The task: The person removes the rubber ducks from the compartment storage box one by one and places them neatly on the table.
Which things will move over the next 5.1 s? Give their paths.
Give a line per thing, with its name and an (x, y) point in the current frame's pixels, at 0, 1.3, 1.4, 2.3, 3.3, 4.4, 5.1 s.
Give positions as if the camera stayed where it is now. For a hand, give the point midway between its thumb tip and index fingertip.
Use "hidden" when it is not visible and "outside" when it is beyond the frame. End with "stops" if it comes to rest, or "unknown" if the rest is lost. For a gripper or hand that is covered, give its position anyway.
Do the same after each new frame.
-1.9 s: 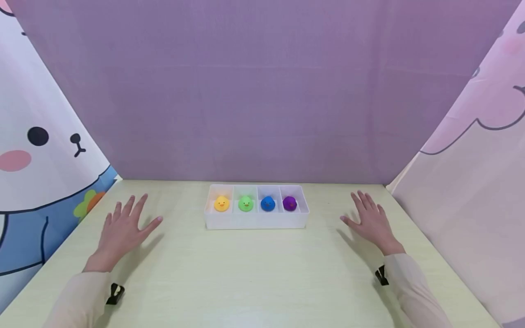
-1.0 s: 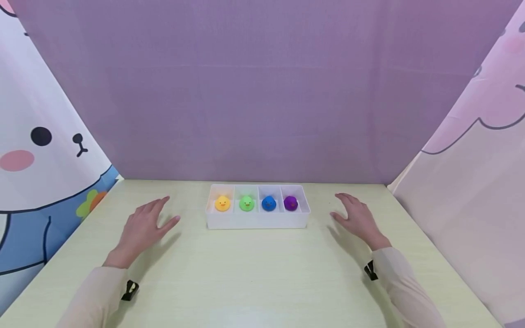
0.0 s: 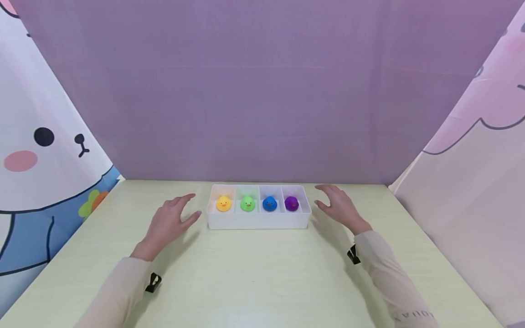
purple rubber duck: (291, 203) (291, 203) (291, 203) (291, 203) (291, 204) (295, 193) (303, 186)
left hand: (195, 204) (212, 200) stops
right hand: (315, 195) (294, 196) (294, 196) (292, 201) (291, 203) (294, 193) (302, 187)

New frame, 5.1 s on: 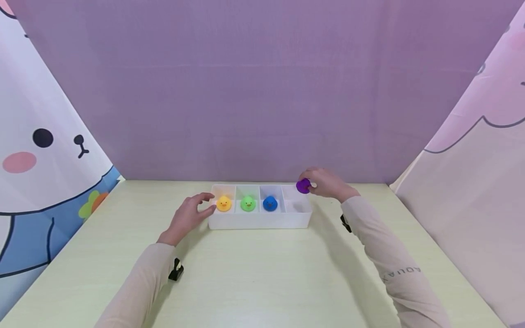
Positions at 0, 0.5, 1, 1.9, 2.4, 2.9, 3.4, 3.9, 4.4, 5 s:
purple rubber duck: (304, 186) (316, 187) (322, 197) (319, 209) (319, 210) (319, 210) (319, 210) (319, 210) (319, 210) hidden
right hand: (302, 187) (316, 188) (322, 197) (319, 210) (318, 210) (319, 203) (314, 193) (300, 192) (285, 194) (272, 198)

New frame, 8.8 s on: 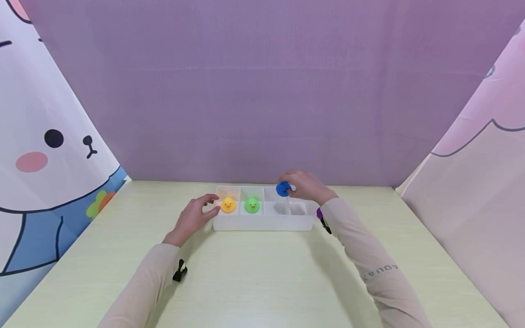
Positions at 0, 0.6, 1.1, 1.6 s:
blue rubber duck: (283, 189) (300, 188) (317, 189) (331, 197)
right hand: (281, 189) (299, 188) (317, 190) (331, 197)

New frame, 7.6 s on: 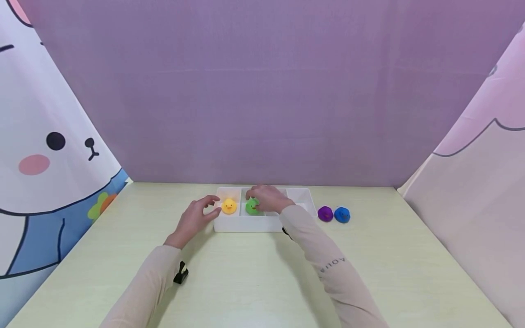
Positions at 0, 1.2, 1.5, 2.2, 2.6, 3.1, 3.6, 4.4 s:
green rubber duck: (253, 207) (252, 207) (252, 206) (254, 196) (256, 192) (267, 191) (285, 190) (318, 192)
right hand: (249, 206) (250, 207) (250, 206) (250, 197) (253, 193) (265, 192) (283, 192) (317, 193)

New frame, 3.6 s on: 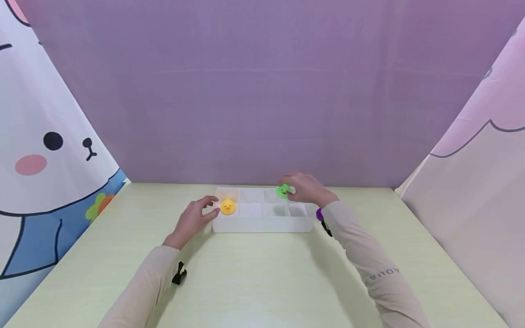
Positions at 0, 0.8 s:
green rubber duck: (284, 190) (317, 192)
right hand: (282, 192) (315, 193)

